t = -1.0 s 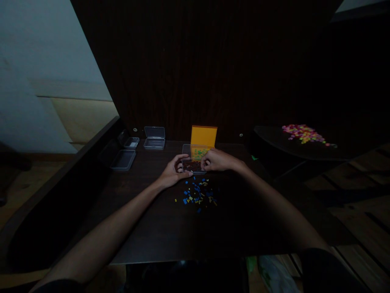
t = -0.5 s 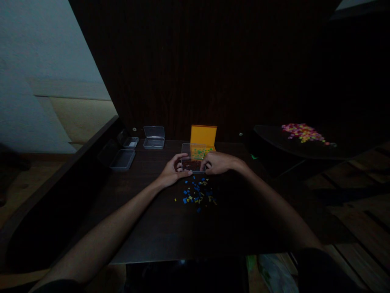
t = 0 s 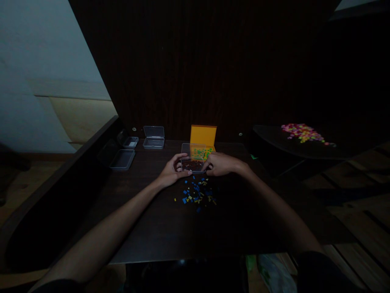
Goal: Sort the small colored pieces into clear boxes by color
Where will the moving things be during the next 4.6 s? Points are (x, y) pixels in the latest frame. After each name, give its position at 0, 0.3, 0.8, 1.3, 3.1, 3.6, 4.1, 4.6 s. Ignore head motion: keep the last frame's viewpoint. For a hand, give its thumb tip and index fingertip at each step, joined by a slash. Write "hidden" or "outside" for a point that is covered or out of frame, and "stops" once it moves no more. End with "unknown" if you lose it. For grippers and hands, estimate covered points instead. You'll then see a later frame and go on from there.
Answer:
right hand: (209, 173)/(201, 174) (208, 170)/(201, 170) (210, 203)/(205, 199) (208, 211)/(204, 213) (201, 169)/(198, 172) (207, 170)/(197, 171) (205, 173)/(196, 172) (207, 173)/(196, 172)

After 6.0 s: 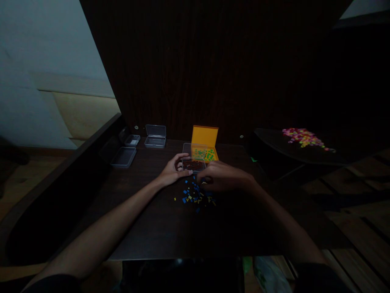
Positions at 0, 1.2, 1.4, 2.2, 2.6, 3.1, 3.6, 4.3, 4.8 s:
right hand: (204, 186)/(200, 188) (199, 192)/(194, 194) (195, 171)/(192, 169) (190, 170)/(184, 170) (204, 194)/(199, 196) (203, 208)/(201, 206) (205, 194)/(203, 194) (204, 170)/(200, 170) (204, 190)/(201, 191)

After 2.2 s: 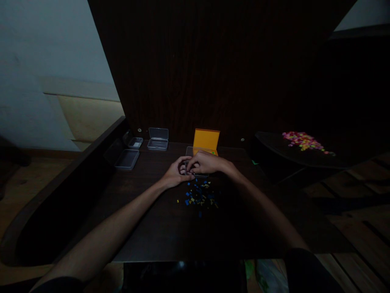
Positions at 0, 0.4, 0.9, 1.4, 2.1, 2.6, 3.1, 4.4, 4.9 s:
right hand: (193, 173)/(187, 173) (207, 197)/(202, 198) (206, 210)/(204, 208) (208, 197)/(206, 196) (206, 172)/(203, 172) (207, 192)/(204, 193) (202, 206)/(201, 206) (209, 172)/(199, 174) (212, 178)/(208, 178)

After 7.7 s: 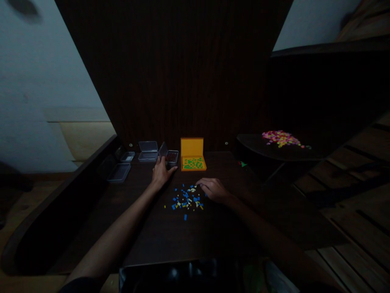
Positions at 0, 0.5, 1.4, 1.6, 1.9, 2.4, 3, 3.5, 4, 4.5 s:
wider clear hinged box: (148, 152) (149, 152) (142, 153) (149, 150) (186, 168) (188, 169) (186, 172) (176, 167) stops
left hand: (176, 167)/(169, 161) (149, 166)/(150, 156) (146, 168)/(151, 161) (151, 168)/(159, 158) (174, 185)/(189, 178) (179, 182)/(179, 170) (179, 185)/(177, 162) (173, 178)/(167, 158) stops
right hand: (201, 185)/(195, 186) (202, 185)/(195, 186) (202, 182)/(196, 184) (200, 181)/(194, 181) (194, 189)/(199, 164) (196, 185)/(202, 162) (196, 189)/(197, 169) (206, 197)/(204, 194) (207, 197)/(208, 196) (205, 197)/(205, 198)

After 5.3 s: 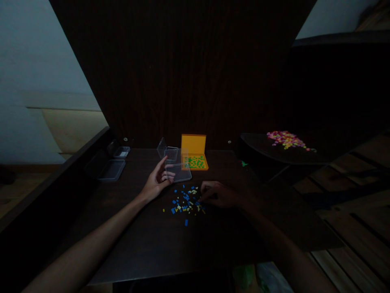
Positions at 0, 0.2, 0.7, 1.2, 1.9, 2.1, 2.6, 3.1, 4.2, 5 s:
right hand: (203, 204)/(198, 204) (204, 204)/(200, 202) (204, 200)/(201, 200) (201, 199)/(198, 202) (202, 200)/(198, 198) (201, 199)/(198, 199) (192, 180)/(191, 180) (194, 174)/(187, 172) (191, 187)/(189, 185) (190, 184)/(190, 184)

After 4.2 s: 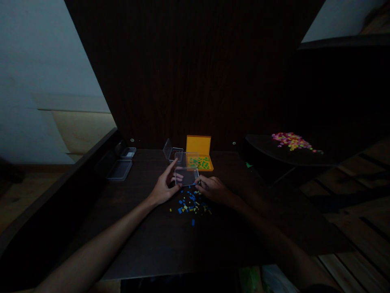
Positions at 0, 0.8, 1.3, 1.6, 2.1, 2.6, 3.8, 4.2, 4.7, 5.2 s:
right hand: (197, 187)/(195, 185) (197, 185)/(196, 185) (195, 183)/(195, 181) (203, 185)/(202, 185) (203, 187)/(201, 187) (198, 181)/(196, 179) (196, 178)/(195, 176) (196, 177)/(194, 176) (195, 175)/(193, 175) (192, 171)/(194, 173)

